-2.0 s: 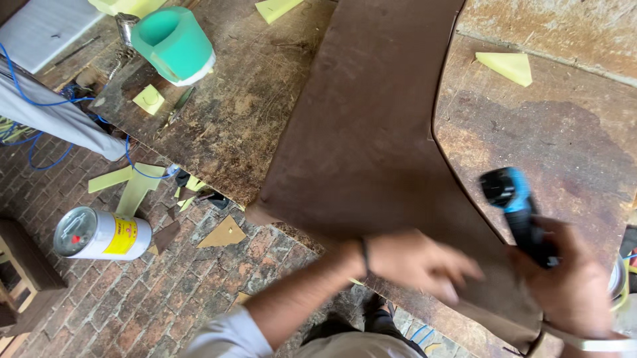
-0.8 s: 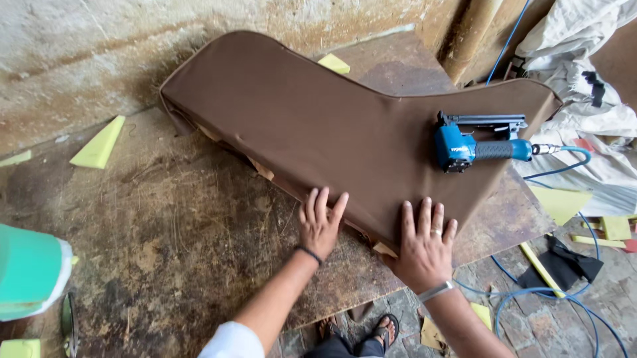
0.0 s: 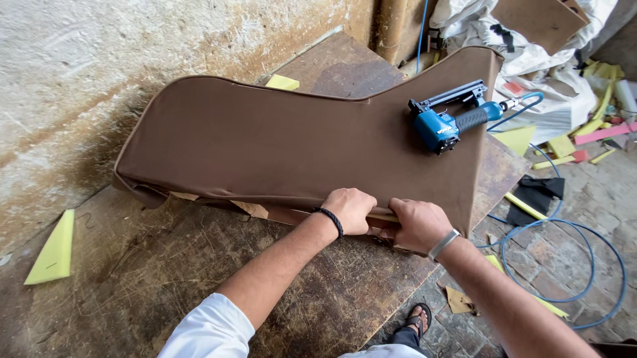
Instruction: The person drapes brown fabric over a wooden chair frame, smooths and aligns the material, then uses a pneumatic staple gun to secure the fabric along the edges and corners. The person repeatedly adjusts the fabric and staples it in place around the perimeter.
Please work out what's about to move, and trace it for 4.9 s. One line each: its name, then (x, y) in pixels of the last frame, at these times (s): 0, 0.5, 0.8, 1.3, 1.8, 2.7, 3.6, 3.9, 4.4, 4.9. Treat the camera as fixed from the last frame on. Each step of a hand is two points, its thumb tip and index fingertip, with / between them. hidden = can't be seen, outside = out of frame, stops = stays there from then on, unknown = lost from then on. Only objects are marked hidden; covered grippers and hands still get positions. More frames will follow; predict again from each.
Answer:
blue pneumatic staple gun: (453, 118) (453, 118) (453, 118) (453, 118) (438, 133) (397, 221) (325, 188) (290, 181) (274, 181) (400, 146)
brown fabric-covered wooden chair frame: (318, 149) (324, 147) (326, 152) (323, 158) (313, 156) (299, 139) (283, 138) (282, 141) (286, 144) (295, 134)
left hand: (363, 221)/(367, 212) (361, 220)/(365, 217) (361, 232)/(368, 231) (367, 240)/(365, 246) (361, 237)/(357, 247) (370, 229)/(365, 237) (361, 230)/(353, 237) (364, 231)/(366, 223) (360, 229)/(360, 220) (348, 216)/(350, 218)
right hand: (388, 229)/(398, 217) (395, 227)/(397, 221) (392, 239)/(391, 232) (396, 262)/(387, 250) (454, 152)/(449, 118) (422, 227)/(429, 239) (350, 197)/(357, 207) (314, 191)/(328, 202) (292, 188)/(311, 200) (412, 178)/(402, 138)

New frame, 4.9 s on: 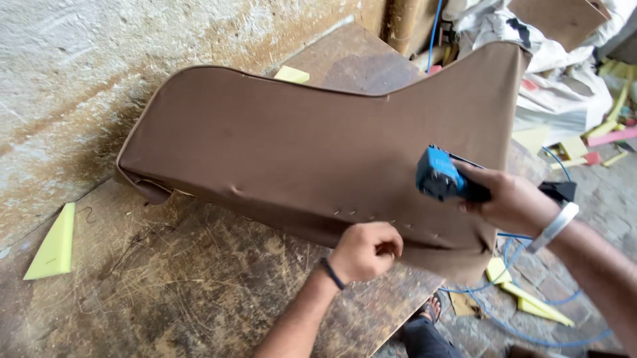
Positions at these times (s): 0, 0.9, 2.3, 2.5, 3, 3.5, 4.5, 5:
blue pneumatic staple gun: (456, 179) (571, 190) (473, 232) (485, 226) (524, 222) (524, 222) (472, 230) (521, 219)
brown fabric-covered wooden chair frame: (333, 154) (362, 210) (357, 213) (376, 209) (398, 200) (389, 208) (367, 204) (368, 209)
left hand: (390, 247)/(392, 249) (384, 145)/(368, 138) (464, 234)/(461, 195) (464, 217)/(465, 188) (475, 199)/(465, 203) (476, 214)/(471, 207) (470, 214)/(458, 169) (465, 216)/(457, 168)
right hand: (461, 207)/(450, 161) (575, 225)/(554, 182) (492, 233)/(466, 237) (492, 232)/(477, 229) (499, 194)/(491, 184) (489, 197)/(492, 194) (494, 253)/(456, 223) (529, 230)/(507, 206)

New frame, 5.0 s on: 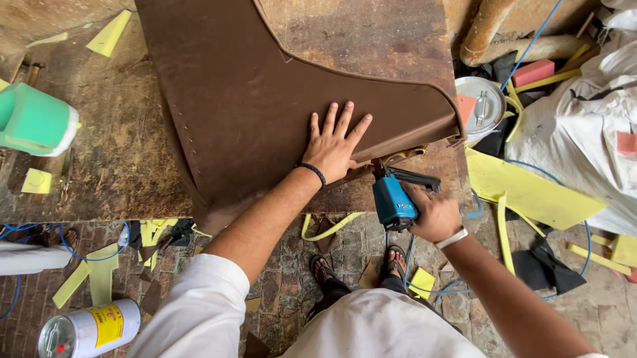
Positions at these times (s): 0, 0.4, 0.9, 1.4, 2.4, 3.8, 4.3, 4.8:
blue pneumatic staple gun: (403, 197) (393, 196) (392, 197) (384, 193) (350, 221) (311, 241) (304, 236) (307, 230)
brown fabric-covered wooden chair frame: (259, 104) (261, 106) (279, 107) (287, 112) (292, 103) (302, 104) (311, 99) (304, 99)
left hand: (356, 165)/(369, 116) (342, 159)/(373, 114) (303, 193)/(311, 199) (306, 204)/(308, 208) (309, 203)/(308, 206) (267, 219)/(257, 221) (267, 204)/(255, 206) (246, 190)/(256, 196)
right hand: (409, 212)/(401, 180) (398, 208)/(394, 180) (399, 216)/(393, 181) (388, 214)/(389, 180) (360, 236)/(353, 208) (323, 254)/(308, 225) (316, 249)/(305, 223) (317, 247)/(309, 218)

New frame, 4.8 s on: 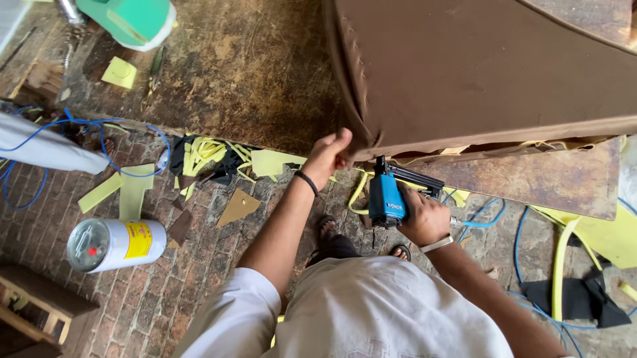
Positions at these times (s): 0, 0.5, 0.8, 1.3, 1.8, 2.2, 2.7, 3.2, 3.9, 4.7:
blue pneumatic staple gun: (397, 195) (363, 210) (335, 210) (345, 199) (345, 186) (346, 183) (342, 236) (331, 201) (342, 194) (333, 203)
brown fabric-covered wooden chair frame: (463, 42) (383, 57) (355, 42) (336, 30) (353, 19) (349, 10) (290, 27) (330, 30) (320, 22) (320, 22)
left hand: (346, 136)/(352, 146) (368, 167)/(372, 162) (373, 181)/(375, 180) (356, 159)/(362, 152) (374, 136)/(371, 139) (369, 128)/(368, 131) (358, 177)/(349, 153) (360, 159)/(355, 148) (345, 130)/(344, 125) (334, 121)/(333, 116)
right hand: (401, 216)/(403, 183) (348, 233)/(371, 207) (329, 226)/(345, 201) (335, 212)/(356, 192) (330, 203)/(355, 179) (334, 199)/(355, 182) (319, 232)/(345, 226) (323, 223)/(343, 188) (331, 214)/(359, 188) (320, 221)/(350, 195)

